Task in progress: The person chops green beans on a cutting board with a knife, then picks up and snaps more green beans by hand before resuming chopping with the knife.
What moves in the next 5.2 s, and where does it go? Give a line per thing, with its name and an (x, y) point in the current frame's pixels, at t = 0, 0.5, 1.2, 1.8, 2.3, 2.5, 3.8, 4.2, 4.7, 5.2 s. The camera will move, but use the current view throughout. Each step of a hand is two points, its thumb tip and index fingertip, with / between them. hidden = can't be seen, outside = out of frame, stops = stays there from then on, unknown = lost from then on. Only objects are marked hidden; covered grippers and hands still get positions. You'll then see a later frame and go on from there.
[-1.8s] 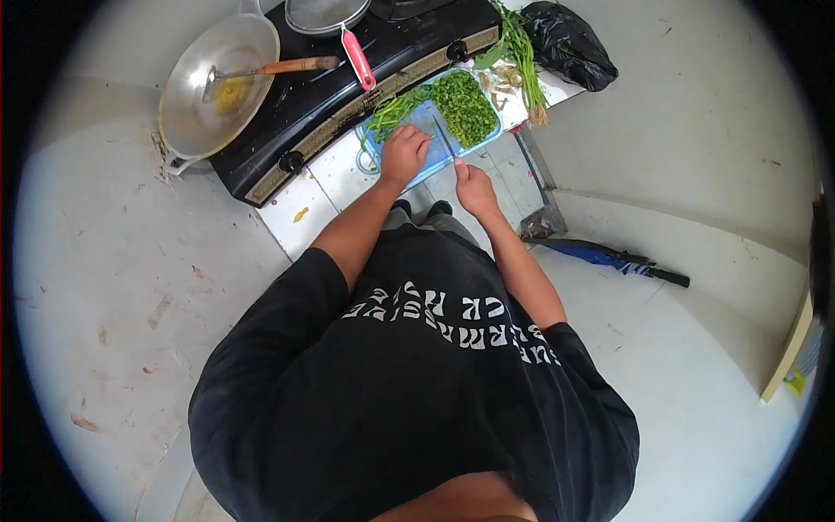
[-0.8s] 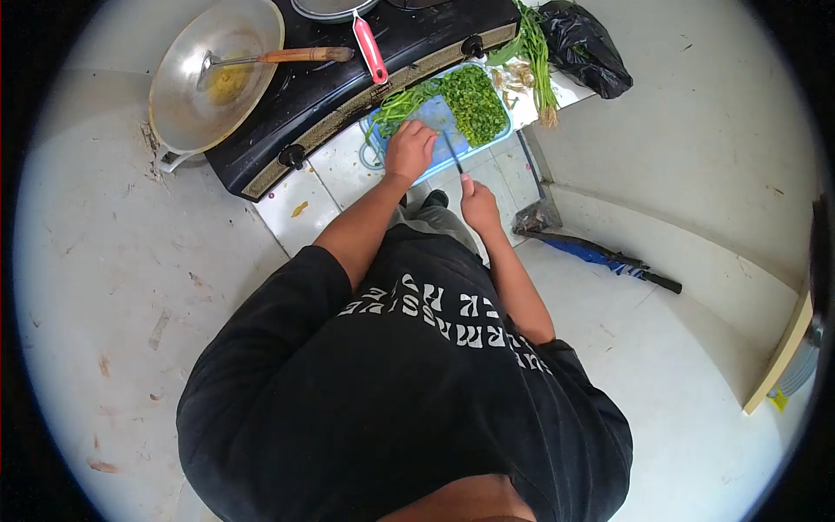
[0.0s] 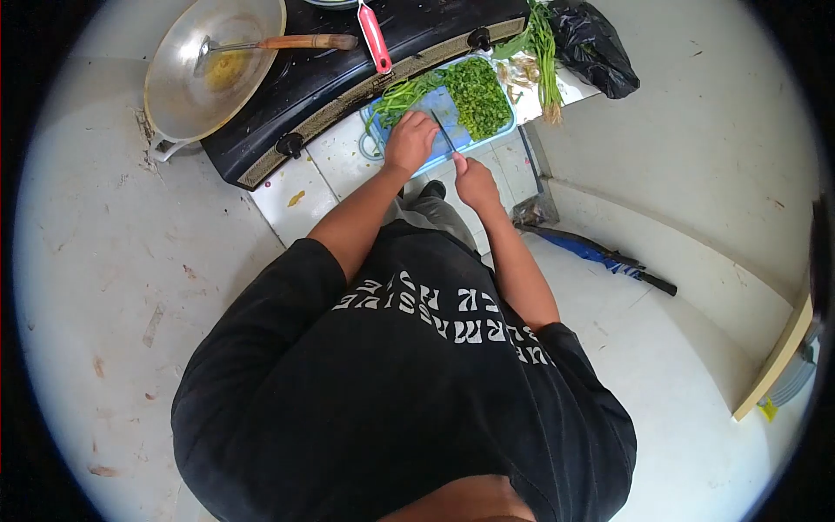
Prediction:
small kitchen knife: (445, 134) (456, 154) (446, 139) (452, 143) (444, 137) (440, 130) (447, 151) (440, 143) (448, 153) (440, 145)
right hand: (458, 155)/(462, 171) (466, 176)/(466, 194) (458, 158)/(463, 177) (463, 165)/(464, 185) (457, 154)/(459, 171) (452, 149)/(456, 167) (459, 172)/(461, 189) (451, 163)/(457, 179) (458, 173)/(461, 190) (451, 165)/(455, 182)

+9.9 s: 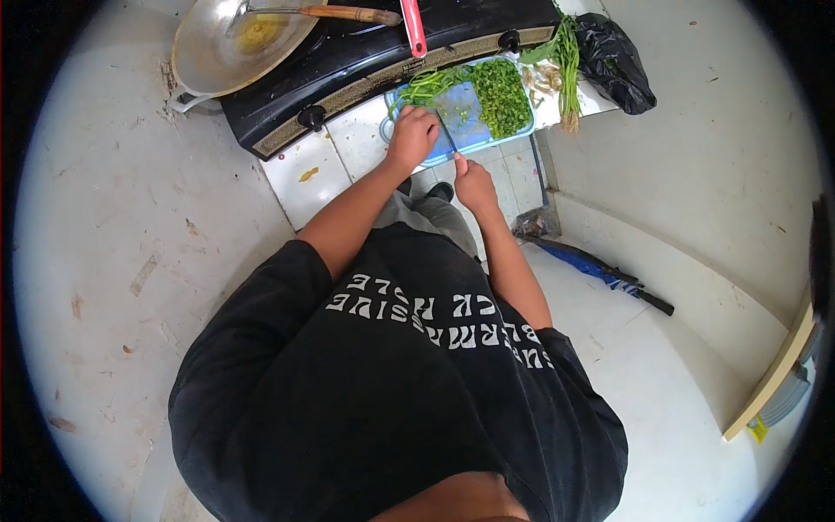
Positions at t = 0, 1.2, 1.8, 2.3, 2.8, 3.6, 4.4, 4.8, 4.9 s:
small kitchen knife: (447, 133) (446, 133) (449, 139) (447, 139) (455, 152) (484, 128) (506, 114) stops
green bean: hidden hidden hidden hidden hidden hidden (413, 91) (417, 88) (437, 102)
left hand: (435, 129)/(435, 125) (435, 126)/(435, 125) (433, 127)/(432, 126) (433, 128)/(432, 127) (433, 128)/(433, 127) (423, 150)/(425, 141) (418, 98)/(411, 93) (419, 96)/(418, 86) (437, 114)/(440, 100)
right hand: (459, 153)/(461, 171) (458, 151)/(459, 171) (461, 158)/(461, 178) (458, 155)/(461, 173) (469, 172)/(468, 191) (490, 145)/(490, 166) (514, 131)/(510, 150) (520, 126)/(516, 145) (520, 132)/(520, 148)

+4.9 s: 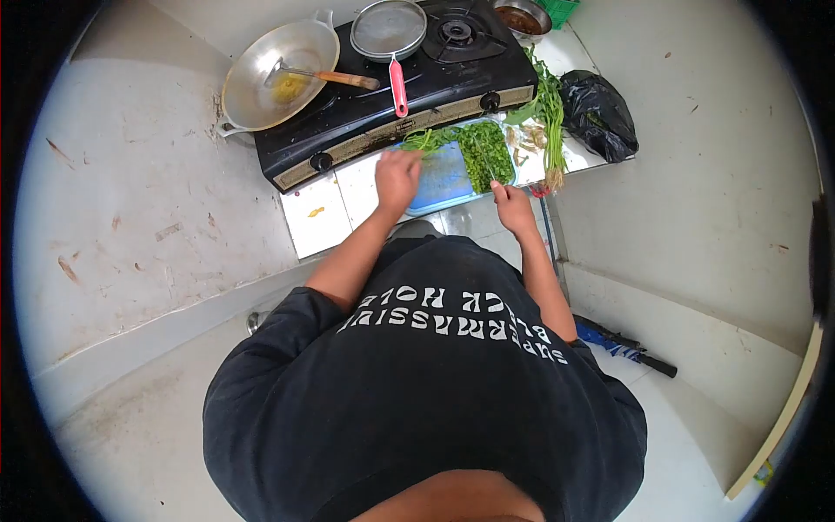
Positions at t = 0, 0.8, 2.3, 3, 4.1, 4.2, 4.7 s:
small kitchen knife: (487, 167) (467, 178) (463, 178) (465, 181) (465, 176) (468, 176) (457, 173)
green bean: (417, 155) (451, 164) stops
left hand: (417, 166)/(420, 153) (449, 170)/(450, 168) stops
right hand: (493, 183)/(498, 200) (475, 190)/(480, 213) (472, 190)/(475, 215) (474, 194)/(474, 216) (473, 187)/(476, 212) (477, 190)/(478, 214) (464, 183)/(471, 206)

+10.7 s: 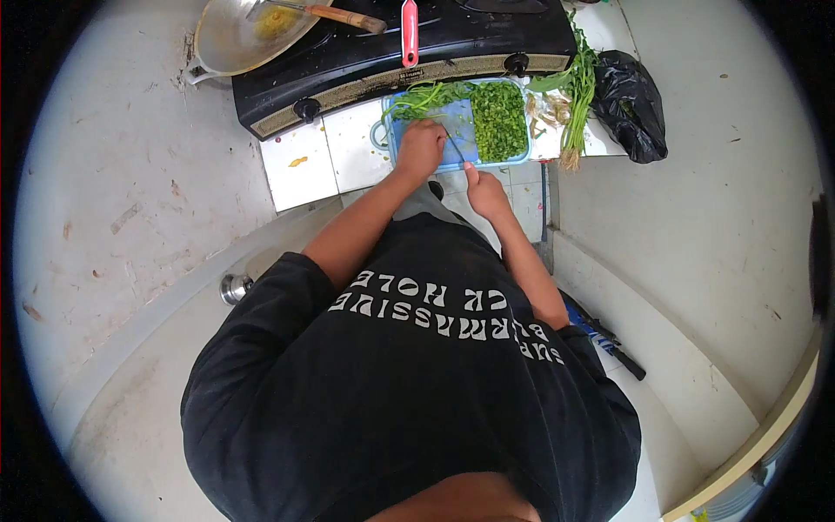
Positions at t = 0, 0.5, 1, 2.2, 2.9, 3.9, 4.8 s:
right hand: (467, 163)/(470, 185) (476, 167)/(474, 191) (462, 163)/(465, 184) (457, 162)/(461, 183) (460, 175)/(460, 196) (452, 177)/(453, 201) (451, 181)/(450, 203)

